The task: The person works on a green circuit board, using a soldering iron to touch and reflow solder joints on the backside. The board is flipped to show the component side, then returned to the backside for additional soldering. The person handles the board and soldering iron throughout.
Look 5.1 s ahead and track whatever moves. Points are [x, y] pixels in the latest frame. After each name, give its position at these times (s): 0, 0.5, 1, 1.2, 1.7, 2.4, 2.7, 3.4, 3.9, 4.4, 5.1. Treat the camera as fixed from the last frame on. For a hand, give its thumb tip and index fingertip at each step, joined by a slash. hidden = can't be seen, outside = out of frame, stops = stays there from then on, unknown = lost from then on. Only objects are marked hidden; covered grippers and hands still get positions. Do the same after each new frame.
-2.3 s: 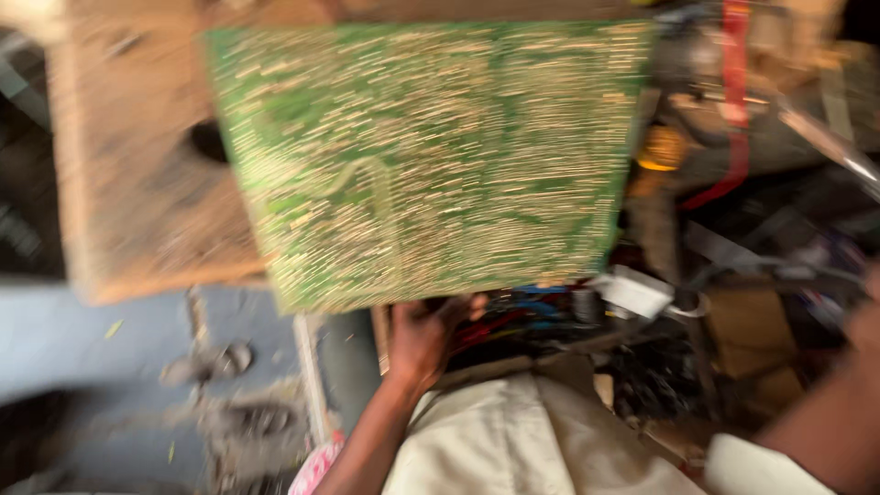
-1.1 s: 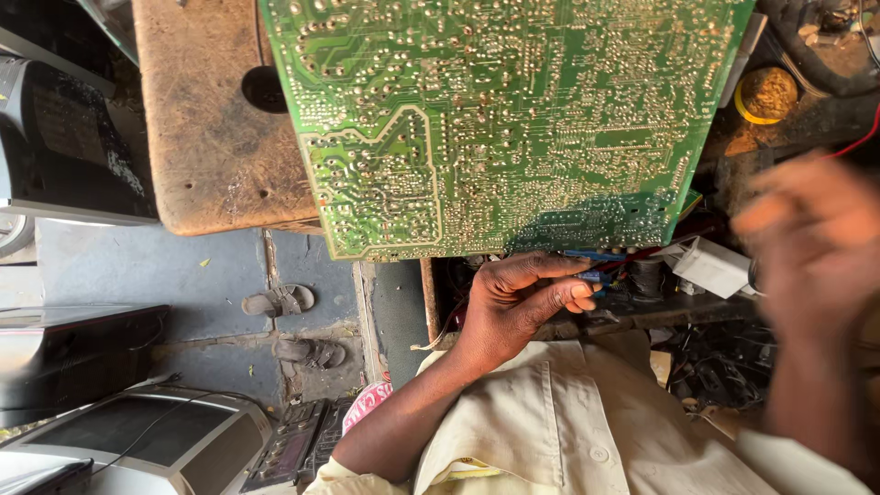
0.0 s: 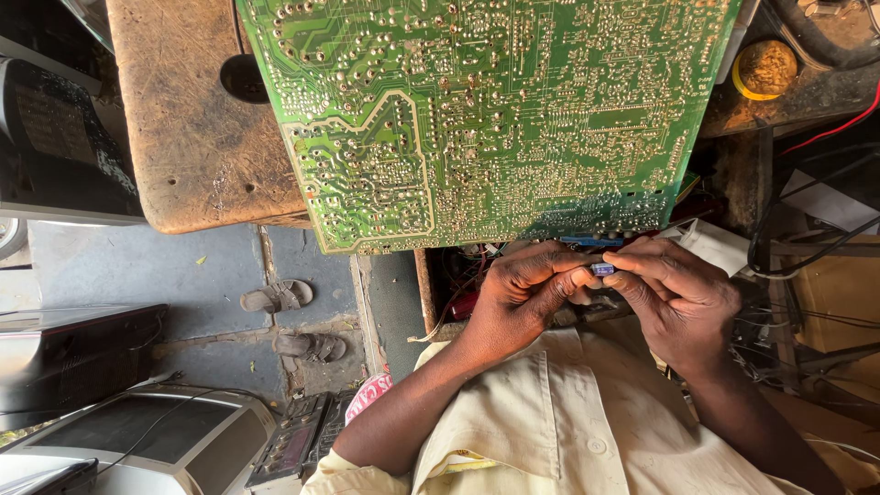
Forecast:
large green circuit board: [488, 107] [488, 107] [488, 107] [488, 107] [488, 107] [485, 78] [488, 82] outside outside outside outside
small blue capacitor: [601, 269] [598, 271] [602, 277] [721, 160] hidden hidden hidden hidden hidden hidden hidden
left hand: [579, 278]/[598, 264] [578, 276]/[584, 267] [576, 284]/[575, 275] [554, 274]/[548, 270] [459, 259]/[458, 265] [329, 235]/[327, 221] [331, 250]/[329, 233] outside outside outside outside
right hand: [610, 273]/[613, 253] [607, 277]/[606, 259] [619, 275]/[624, 258] [740, 182]/[742, 174] [757, 143]/[775, 125] [640, 213]/[682, 166] [689, 208]/[720, 173] outside outside outside outside

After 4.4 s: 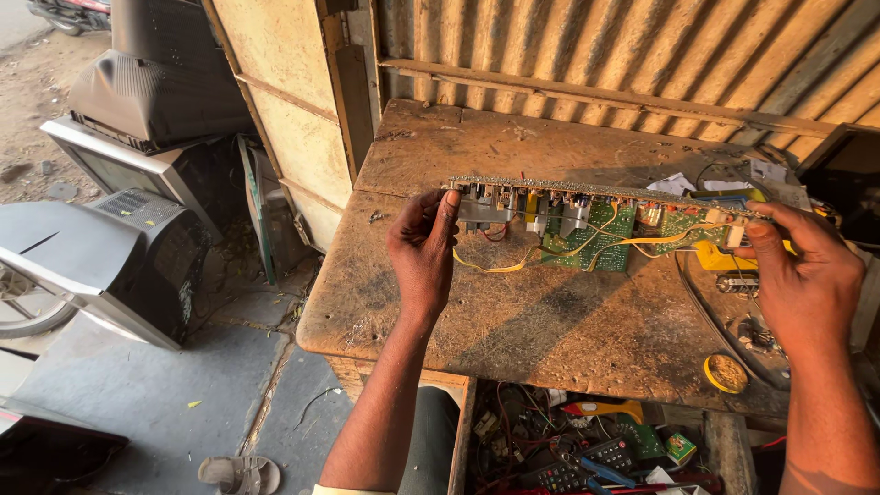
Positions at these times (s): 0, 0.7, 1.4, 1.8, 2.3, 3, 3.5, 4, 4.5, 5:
large green circuit board: [602, 203] [602, 202] [595, 206] [594, 212] [596, 216] [576, 170] [565, 153] [569, 162] [575, 173] [574, 180]
left hand: [452, 199]/[453, 199] [444, 203]/[448, 202] [436, 214]/[440, 209] [433, 222]/[441, 217] [441, 224]/[432, 200] [447, 152]/[447, 132] [450, 159]/[446, 120] [446, 162]/[440, 130] [437, 163]/[435, 137] [438, 168]/[435, 144]
right hand: [750, 223]/[753, 211] [742, 238]/[752, 222] [749, 272]/[764, 253] [744, 282]/[763, 265] [759, 289]/[770, 267] [722, 171]/[720, 164] [705, 150]/[705, 144] [711, 160]/[715, 163] [719, 186]/[722, 179] [718, 202]/[728, 195]

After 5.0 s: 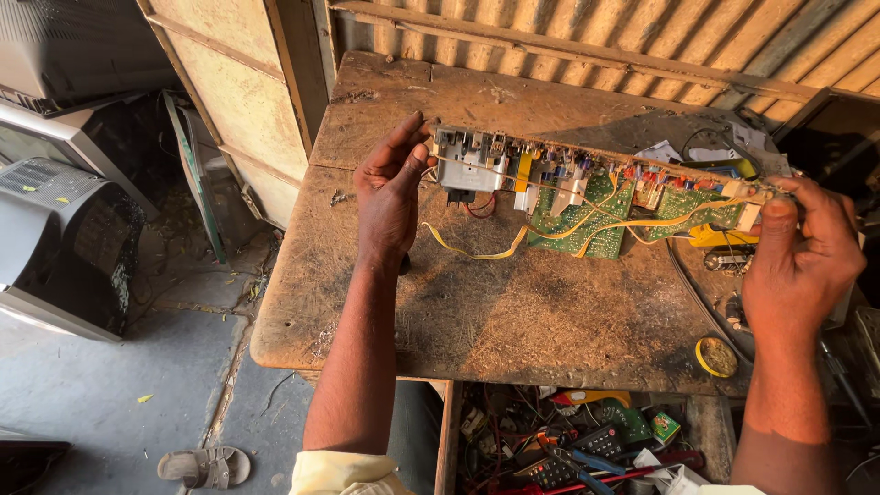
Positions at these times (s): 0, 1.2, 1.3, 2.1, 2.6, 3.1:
large green circuit board: [594, 168] [579, 153] [584, 157] [582, 330] [590, 355] [590, 366]
left hand: [422, 150]/[415, 118] [422, 146]/[423, 116] [412, 144]/[420, 118] [367, 364]/[401, 287] [401, 386]/[400, 323] [342, 387]/[392, 328]
right hand: [772, 198]/[775, 187] [767, 173]/[760, 165] [769, 185]/[765, 178] [699, 447]/[723, 441] [627, 489]/[662, 466] [583, 485]/[598, 447]

